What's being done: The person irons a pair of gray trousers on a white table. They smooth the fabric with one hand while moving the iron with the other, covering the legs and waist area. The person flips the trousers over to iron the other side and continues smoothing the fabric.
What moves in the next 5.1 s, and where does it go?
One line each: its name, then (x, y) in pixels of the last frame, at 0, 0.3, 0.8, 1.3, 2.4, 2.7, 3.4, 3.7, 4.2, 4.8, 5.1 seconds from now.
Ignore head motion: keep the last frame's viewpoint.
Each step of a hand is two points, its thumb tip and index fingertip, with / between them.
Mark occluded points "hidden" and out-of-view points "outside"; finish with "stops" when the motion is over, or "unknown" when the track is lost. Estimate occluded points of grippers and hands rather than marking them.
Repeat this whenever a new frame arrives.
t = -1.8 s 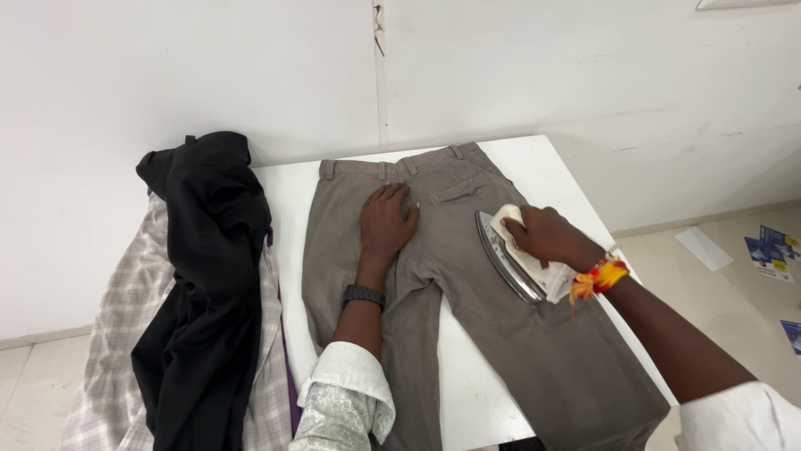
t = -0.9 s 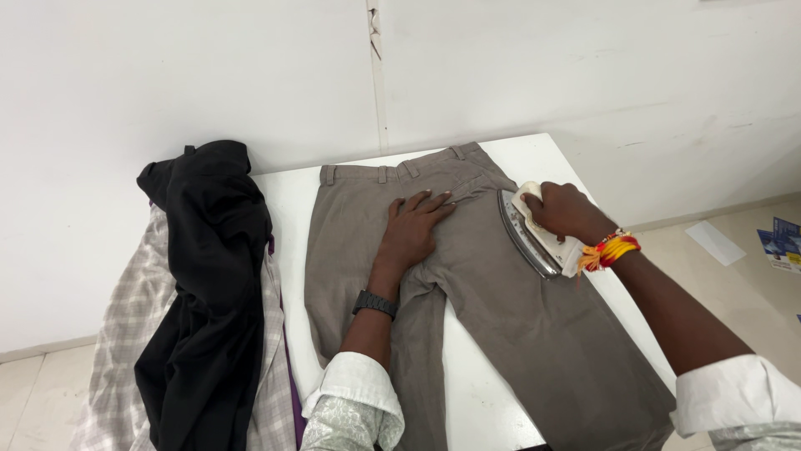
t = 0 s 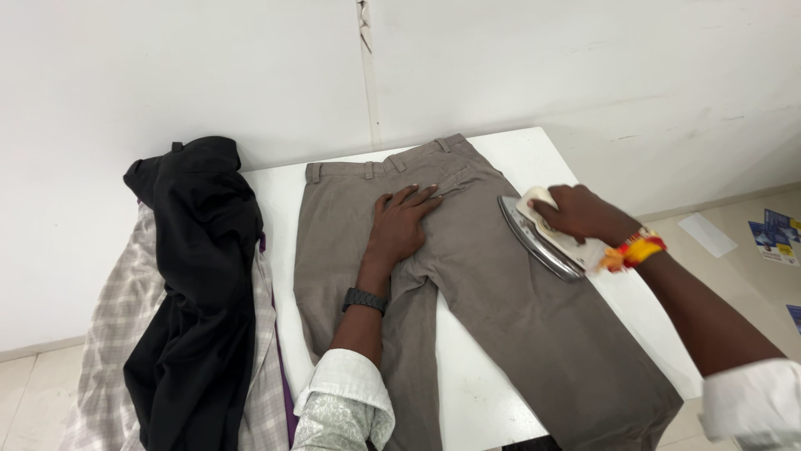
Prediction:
cream electric iron: (547, 237) (542, 233) (565, 247) (460, 183) (535, 180) (548, 228) (561, 237) (585, 228) (592, 222) stops
left hand: (409, 224)/(439, 200) (409, 224)/(436, 199) (412, 222)/(432, 203) (414, 219)/(419, 213) (416, 213)/(422, 212) (443, 211)/(452, 193) (452, 211)/(461, 188) stops
right hand: (531, 204)/(555, 217) (527, 200)/(549, 213) (537, 221)/(553, 226) (435, 179)/(457, 163) (518, 150)/(540, 166) (527, 190)/(539, 209) (553, 199)/(569, 217) (576, 189)/(598, 210) (515, 204)/(518, 206) (516, 204)/(518, 199) (507, 276)/(519, 230)

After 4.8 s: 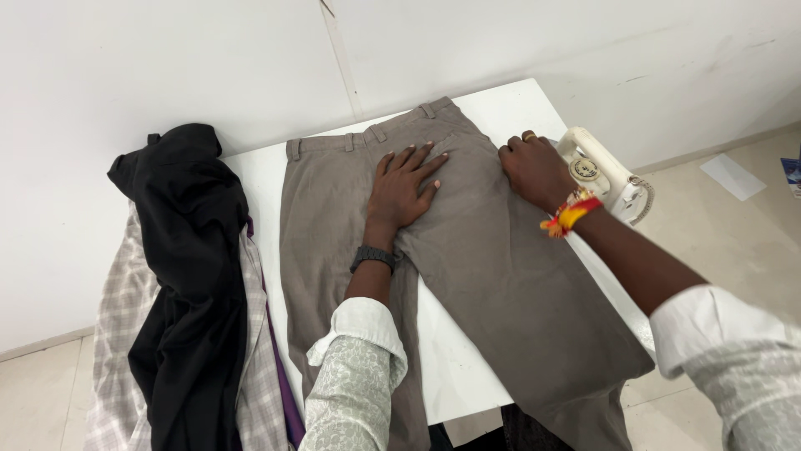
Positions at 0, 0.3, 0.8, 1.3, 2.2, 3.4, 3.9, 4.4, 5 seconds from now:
cream electric iron: (598, 178) (598, 178) (598, 178) (598, 178) (598, 178) (465, 248) (463, 258) (475, 276) (478, 243)
left hand: (437, 184)/(445, 155) (436, 184)/(445, 156) (435, 189)/(441, 160) (532, 207)/(508, 168) (432, 248)/(408, 214) (396, 251)/(395, 226) (399, 234)/(396, 203) (398, 234)/(395, 202) (394, 236)/(404, 206)
right hand: (508, 167)/(511, 161) (495, 246)/(508, 195) (505, 243)/(525, 192) (492, 215)/(487, 174) (486, 202)/(500, 151) (441, 232)/(457, 222) (435, 240)/(455, 232) (443, 261)/(464, 252) (455, 221)/(475, 212)

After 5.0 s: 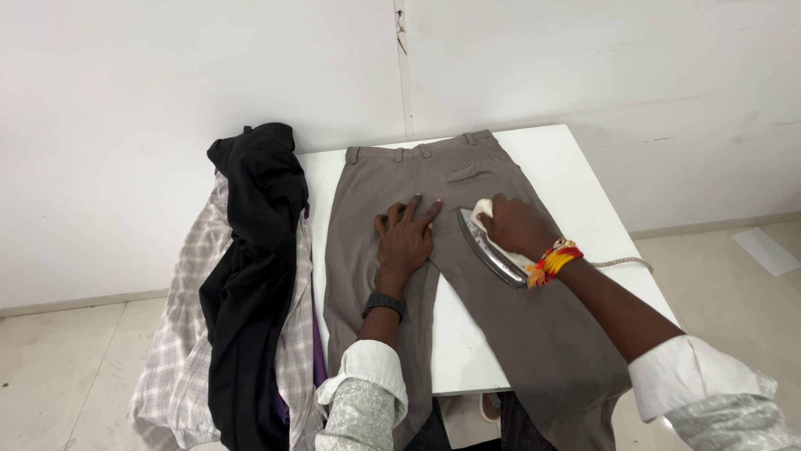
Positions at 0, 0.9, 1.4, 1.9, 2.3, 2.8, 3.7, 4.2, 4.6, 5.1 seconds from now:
cream electric iron: (498, 247) (530, 235) (537, 224) (546, 229) (552, 232) (542, 244) (516, 255) (492, 250) (500, 276) (501, 280)
right hand: (481, 218)/(499, 216) (515, 202)/(536, 207) (524, 193)/(546, 199) (533, 196)/(555, 205) (540, 198)/(564, 208) (527, 215)/(551, 222) (499, 228)/(517, 226) (469, 226)/(490, 225) (473, 259)/(492, 250) (477, 277)/(494, 262)

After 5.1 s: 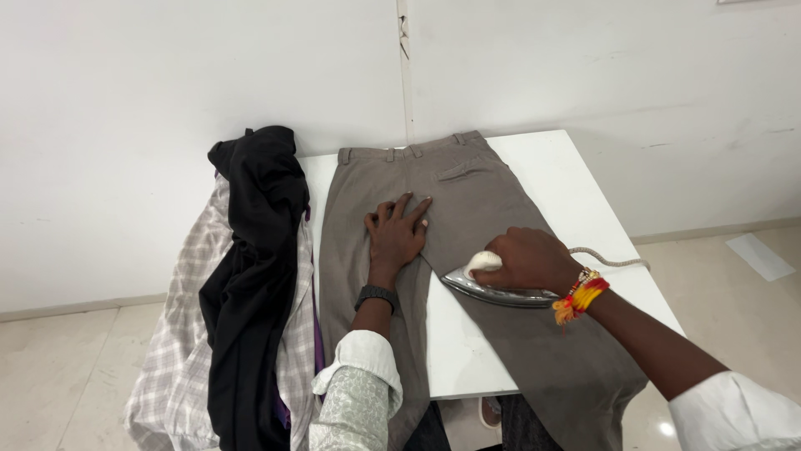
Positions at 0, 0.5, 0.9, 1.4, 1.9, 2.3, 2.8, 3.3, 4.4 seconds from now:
cream electric iron: (499, 283) (499, 303) (491, 274) (504, 240) (544, 248) (555, 267) (555, 262) (517, 256) (511, 284)
right hand: (476, 280)/(492, 266) (481, 307)/(498, 291) (462, 268)/(485, 252) (481, 214)/(504, 219) (526, 217)/(547, 222) (537, 233)/(566, 241) (535, 234)/(566, 235) (494, 238)/(517, 237) (488, 279)/(504, 261)

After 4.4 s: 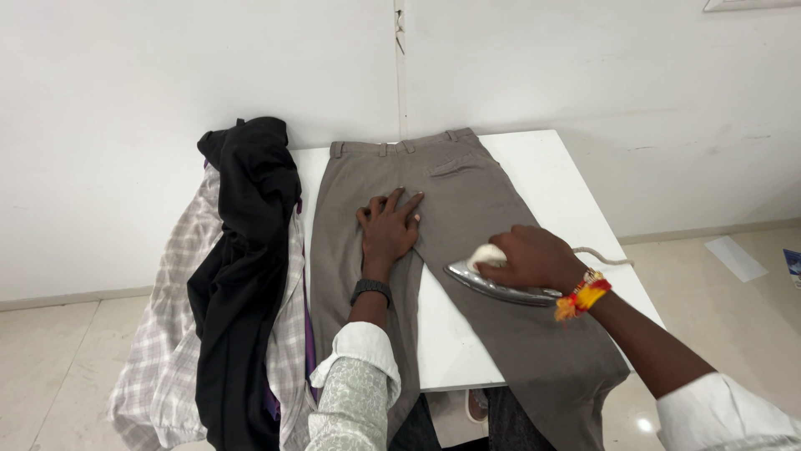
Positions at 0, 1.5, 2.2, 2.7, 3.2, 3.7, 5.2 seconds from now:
cream electric iron: (502, 278) (512, 319) (560, 250) (564, 233) (580, 220) (602, 216) (602, 216)
left hand: (414, 219)/(421, 196) (415, 216)/(422, 193) (416, 218)/(422, 195) (415, 217)/(422, 194) (412, 215)/(405, 193) (473, 294)/(460, 300) (405, 161)/(399, 158)
right hand: (480, 272)/(495, 256) (508, 328)/(513, 300) (536, 224)/(572, 228) (547, 204)/(577, 213) (570, 198)/(591, 182) (557, 262)/(565, 262) (494, 141)/(502, 135)

